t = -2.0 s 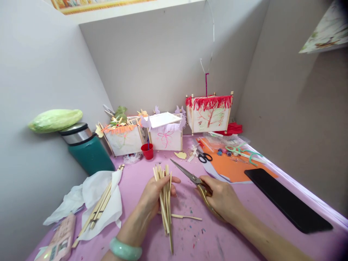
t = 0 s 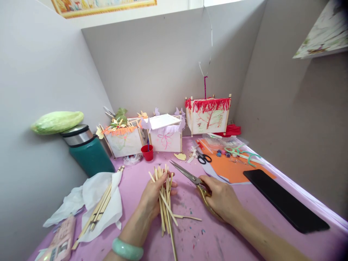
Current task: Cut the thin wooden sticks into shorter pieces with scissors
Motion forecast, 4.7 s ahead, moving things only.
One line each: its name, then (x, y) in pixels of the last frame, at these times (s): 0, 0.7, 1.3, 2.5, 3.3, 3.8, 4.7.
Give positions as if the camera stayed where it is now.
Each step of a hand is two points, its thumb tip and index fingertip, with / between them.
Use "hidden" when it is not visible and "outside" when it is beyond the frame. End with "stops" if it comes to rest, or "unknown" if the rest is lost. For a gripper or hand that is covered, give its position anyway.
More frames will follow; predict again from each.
bundle of thin wooden sticks: (164, 200) (164, 202) (163, 202) (159, 203) (159, 203) stops
left hand: (169, 173)/(170, 173) (174, 174)/(172, 175) (172, 172)/(172, 178) (172, 177)/(172, 175) (172, 176)/(173, 175) (172, 176)/(172, 185) (173, 178)/(171, 189)
right hand: (202, 187)/(198, 184) (204, 188)/(198, 178) (203, 188)/(198, 179) (203, 188)/(199, 185) (204, 189)/(198, 185) (202, 188)/(197, 181) (206, 192)/(202, 191)

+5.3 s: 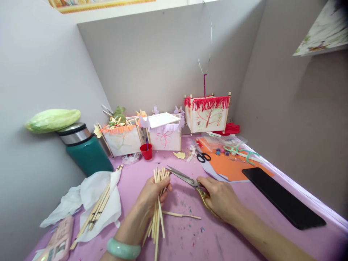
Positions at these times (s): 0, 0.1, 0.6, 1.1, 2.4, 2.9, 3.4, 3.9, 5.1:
left hand: (173, 176)/(170, 188) (173, 176)/(171, 188) (170, 174)/(171, 174) (170, 174)/(170, 186) (170, 176)/(169, 186) (172, 178)/(170, 184) (171, 177)/(170, 188) (170, 178)/(172, 173) (171, 176)/(170, 170)

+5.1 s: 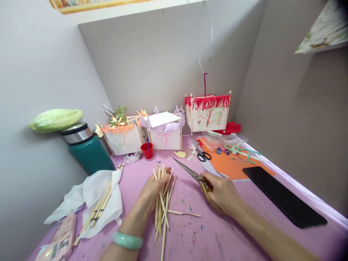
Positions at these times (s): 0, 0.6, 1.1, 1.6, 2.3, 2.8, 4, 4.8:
gold-handled scissors: (199, 178) (199, 179) (198, 179) (195, 183) (197, 181) (195, 184) stops
bundle of thin wooden sticks: (162, 200) (156, 195) (159, 197) (161, 201) stops
left hand: (171, 174)/(170, 169) (164, 167)/(165, 167) (168, 168)/(172, 171) (172, 170)/(174, 188) (167, 169)/(171, 170) (169, 170)/(168, 174) stops

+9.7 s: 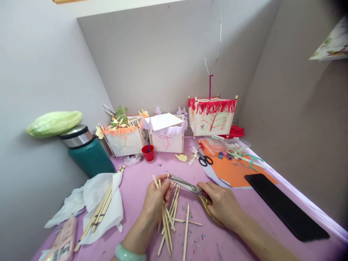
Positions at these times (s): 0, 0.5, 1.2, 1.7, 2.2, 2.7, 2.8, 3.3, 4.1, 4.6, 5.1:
left hand: (172, 178)/(169, 177) (171, 178)/(169, 178) (171, 178)/(168, 178) (171, 178)/(170, 179) (171, 178)/(171, 183) (172, 178)/(170, 178) (173, 179)/(170, 177) (179, 186)/(175, 177) (174, 181)/(169, 183) (173, 179)/(170, 182) (172, 177)/(170, 182)

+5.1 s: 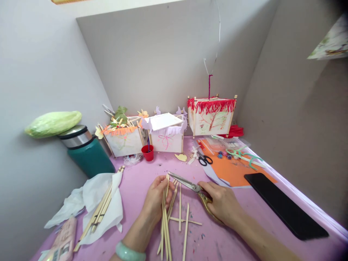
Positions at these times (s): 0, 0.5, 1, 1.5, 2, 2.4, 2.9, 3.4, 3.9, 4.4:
left hand: (171, 177)/(170, 182) (173, 178)/(169, 176) (173, 179)/(170, 179) (175, 180)/(172, 184) (179, 181)/(176, 186) (178, 181)/(174, 183) (178, 184)/(174, 183) stops
right hand: (206, 194)/(198, 188) (206, 195)/(198, 187) (204, 194)/(198, 191) (205, 197)/(196, 185) (203, 194)/(195, 185) (202, 193)/(197, 190) (203, 197)/(193, 180) stops

